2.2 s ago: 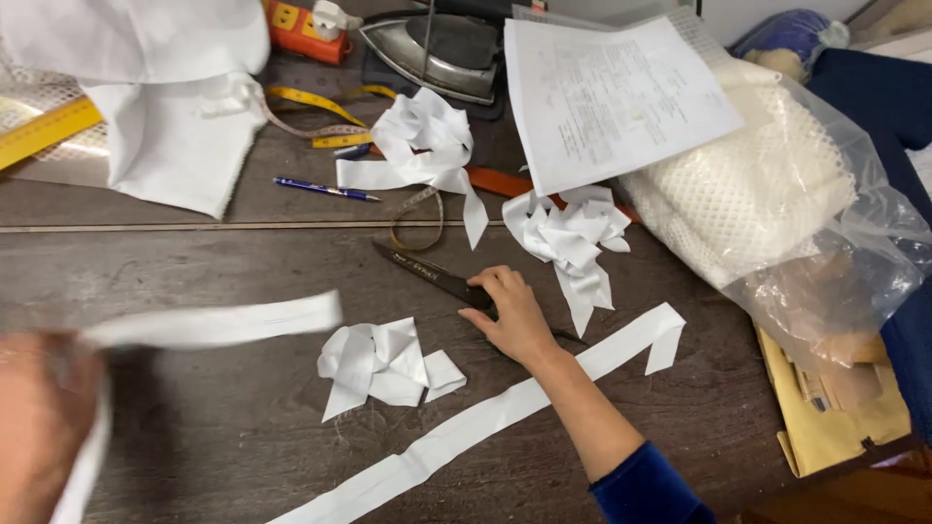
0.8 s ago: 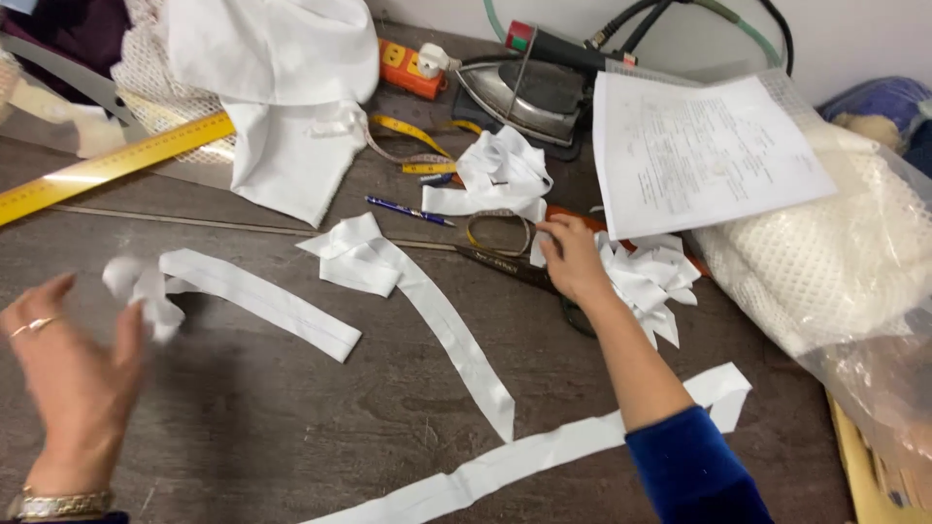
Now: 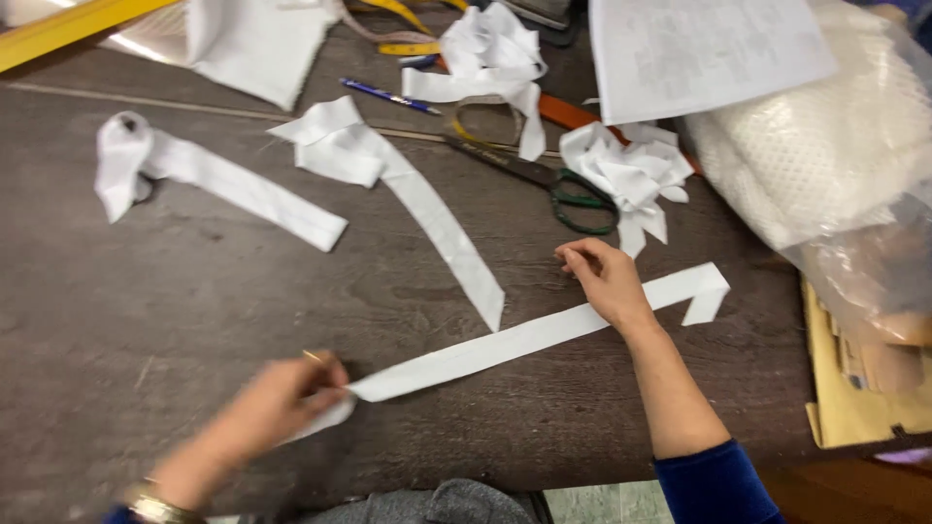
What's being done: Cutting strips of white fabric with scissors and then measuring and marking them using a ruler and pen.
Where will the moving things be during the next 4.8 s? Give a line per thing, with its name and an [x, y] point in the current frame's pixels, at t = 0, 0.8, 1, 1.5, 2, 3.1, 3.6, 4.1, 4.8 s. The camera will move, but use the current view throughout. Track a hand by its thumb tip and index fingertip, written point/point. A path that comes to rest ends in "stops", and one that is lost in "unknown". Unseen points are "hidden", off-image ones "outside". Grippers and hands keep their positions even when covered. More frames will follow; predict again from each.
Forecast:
long white fabric strip with slanted ends: [488, 351] [300, 336] [300, 336] [281, 339] [258, 339] [173, 343] [173, 343] [173, 343] [185, 342]
yellow ruler: [66, 29] [66, 29] [66, 29] [66, 29] [66, 29] [64, 109] [69, 89] [163, 350] [189, 387]
left hand: [342, 396]/[338, 396] outside outside outside outside outside outside outside [60, 400]/[60, 385]
right hand: [569, 252]/[557, 253] [454, 286]/[452, 285] [443, 300]/[444, 296] [528, 341]/[536, 339] [529, 343]/[538, 340] [389, 196]/[390, 200] [532, 283]/[537, 283] [481, 332]/[482, 328] [487, 336]/[488, 319]

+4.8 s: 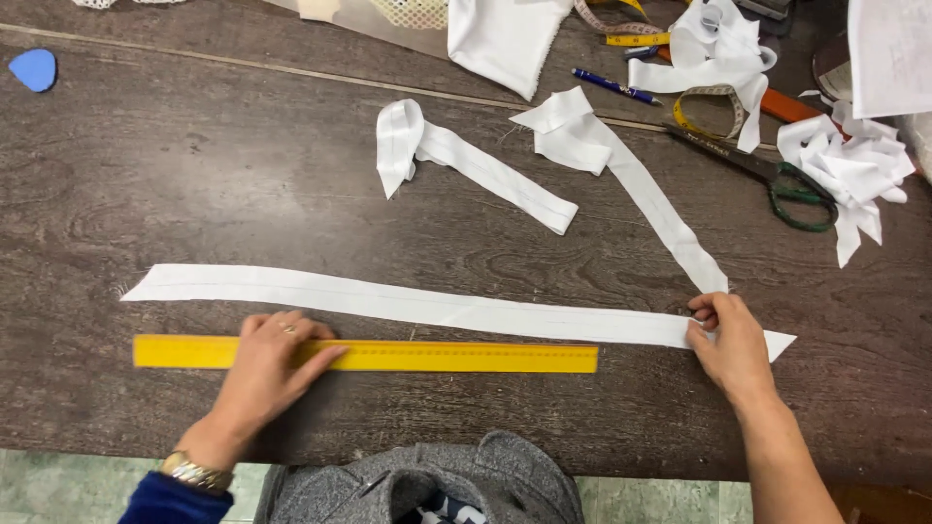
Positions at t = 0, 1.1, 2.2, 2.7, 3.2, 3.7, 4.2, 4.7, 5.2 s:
long white fabric strip with slanted ends: [459, 311] [482, 298] stops
yellow ruler: [367, 355] [407, 347] [399, 327] [395, 328] [386, 328] stops
left hand: [343, 355]/[335, 342] [181, 344]/[174, 345] [168, 319]/[162, 325] [169, 323]/[178, 296] [214, 334]/[177, 296] stops
right hand: [694, 327]/[692, 310] [620, 359]/[625, 366] [605, 335]/[613, 343] [607, 336]/[614, 342] [612, 296]/[604, 296] [488, 286]/[478, 287] [485, 297]/[477, 299] [508, 295]/[501, 299] [542, 289]/[537, 296]

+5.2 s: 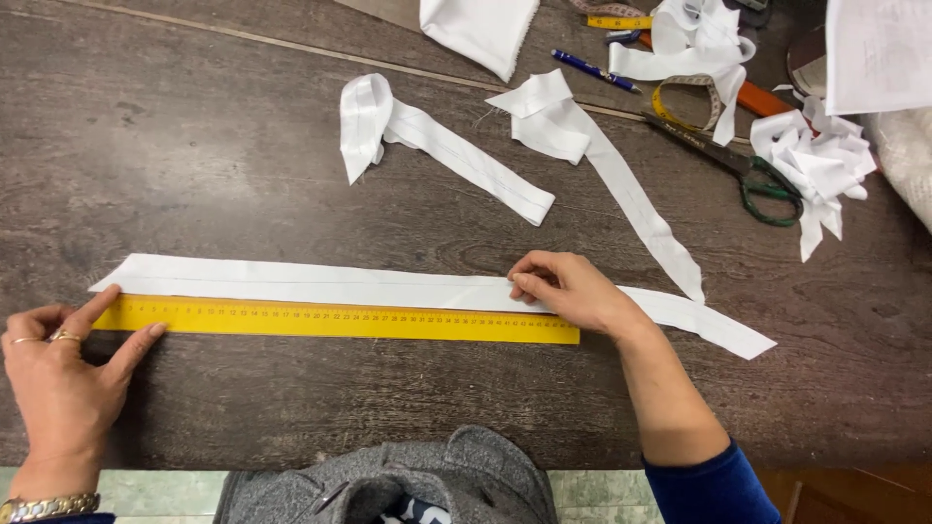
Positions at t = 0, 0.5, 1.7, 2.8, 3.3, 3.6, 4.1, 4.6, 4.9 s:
right hand: [514, 279]/[509, 287] [530, 290]/[527, 298] [451, 288]/[445, 291] [595, 311]/[591, 321] [563, 293]/[550, 297] [572, 293]/[562, 296] [620, 264]/[607, 272] [561, 140]/[553, 149] [606, 81]/[607, 73]

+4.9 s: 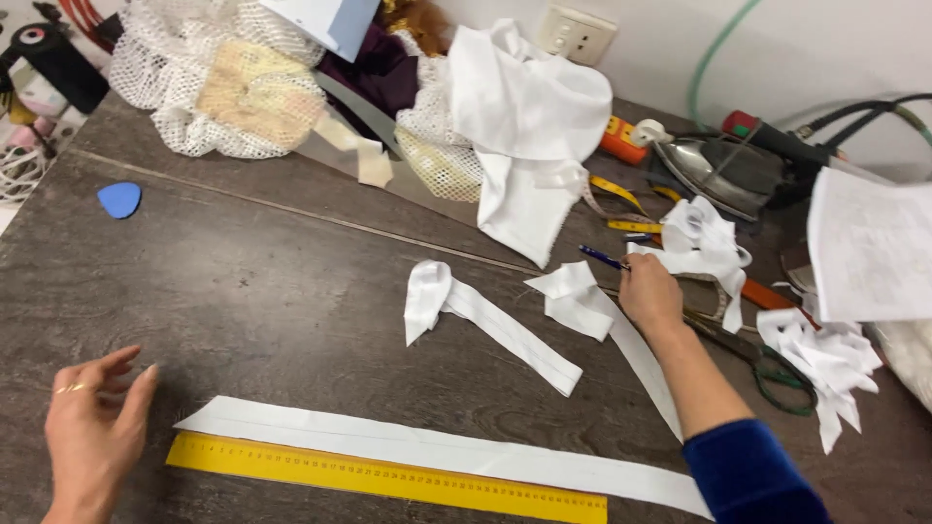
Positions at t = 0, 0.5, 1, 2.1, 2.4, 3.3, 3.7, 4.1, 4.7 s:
yellow ruler: [382, 479] [382, 479] [387, 477] [381, 473] [353, 510] [184, 451] [274, 460] outside outside
blue pen: [615, 262] [645, 289] outside outside outside [362, 361] [313, 305] [306, 276] [301, 352]
left hand: [149, 375]/[134, 353] [121, 433]/[118, 426] [142, 448]/[137, 447] [153, 463]/[136, 478] outside [136, 478]/[153, 474] [255, 456]/[258, 448] [228, 473]/[210, 443] [225, 475]/[208, 446]
right hand: [623, 274]/[624, 266] [635, 295]/[643, 286] outside/[613, 522] outside outside [362, 354]/[329, 345] [291, 326]/[286, 304] [293, 291]/[280, 275] [283, 368]/[275, 358]

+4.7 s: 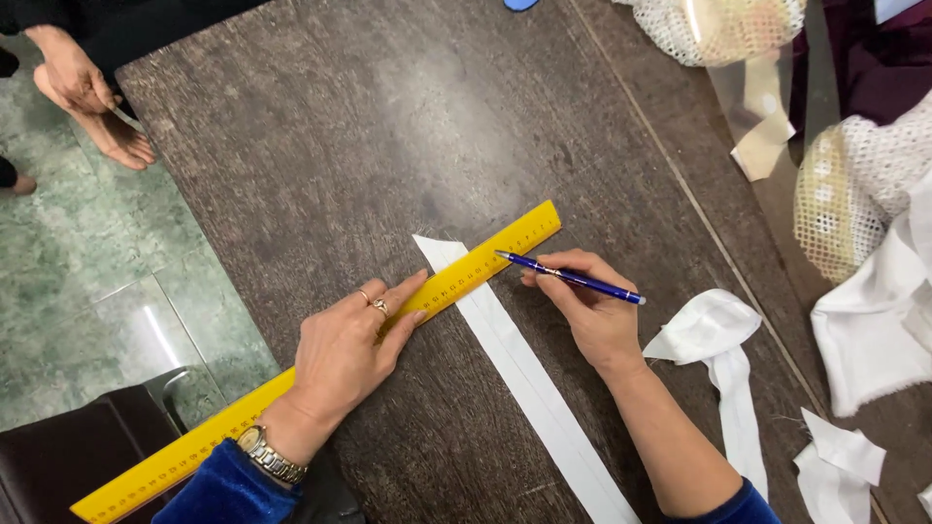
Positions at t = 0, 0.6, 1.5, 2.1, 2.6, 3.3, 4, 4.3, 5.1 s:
right hand: [541, 275]/[539, 258] [544, 263]/[538, 257] [547, 262]/[540, 258] [535, 278]/[531, 273] [544, 272]/[537, 271] [542, 273]/[535, 270] [542, 274]/[535, 272] [539, 272]/[534, 272] [532, 282]/[522, 282]

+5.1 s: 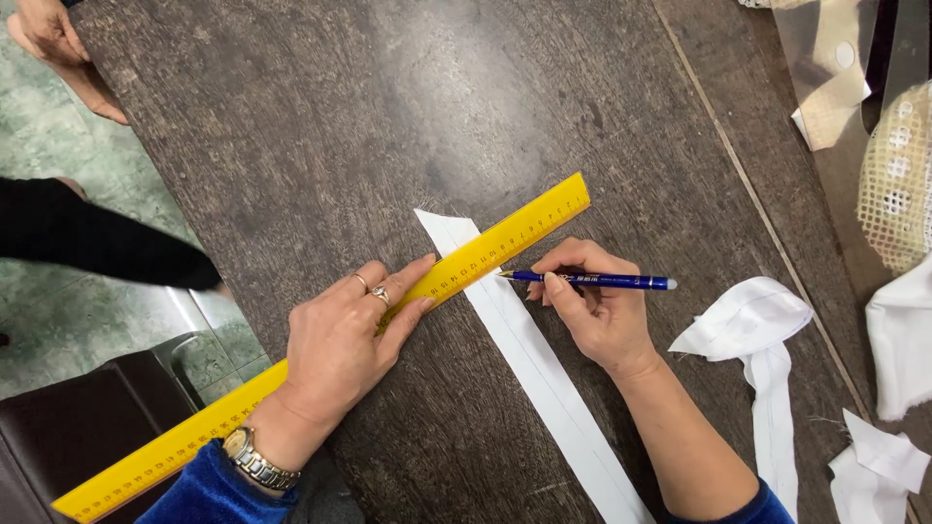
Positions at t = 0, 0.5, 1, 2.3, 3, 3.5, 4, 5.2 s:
blue pen: [587, 279] [582, 283] [582, 283] [582, 283] [577, 285] [576, 289] stops
right hand: [547, 271]/[535, 271] [541, 275]/[528, 272] [540, 277]/[530, 275] [542, 275]/[530, 275] [536, 280]/[525, 275] stops

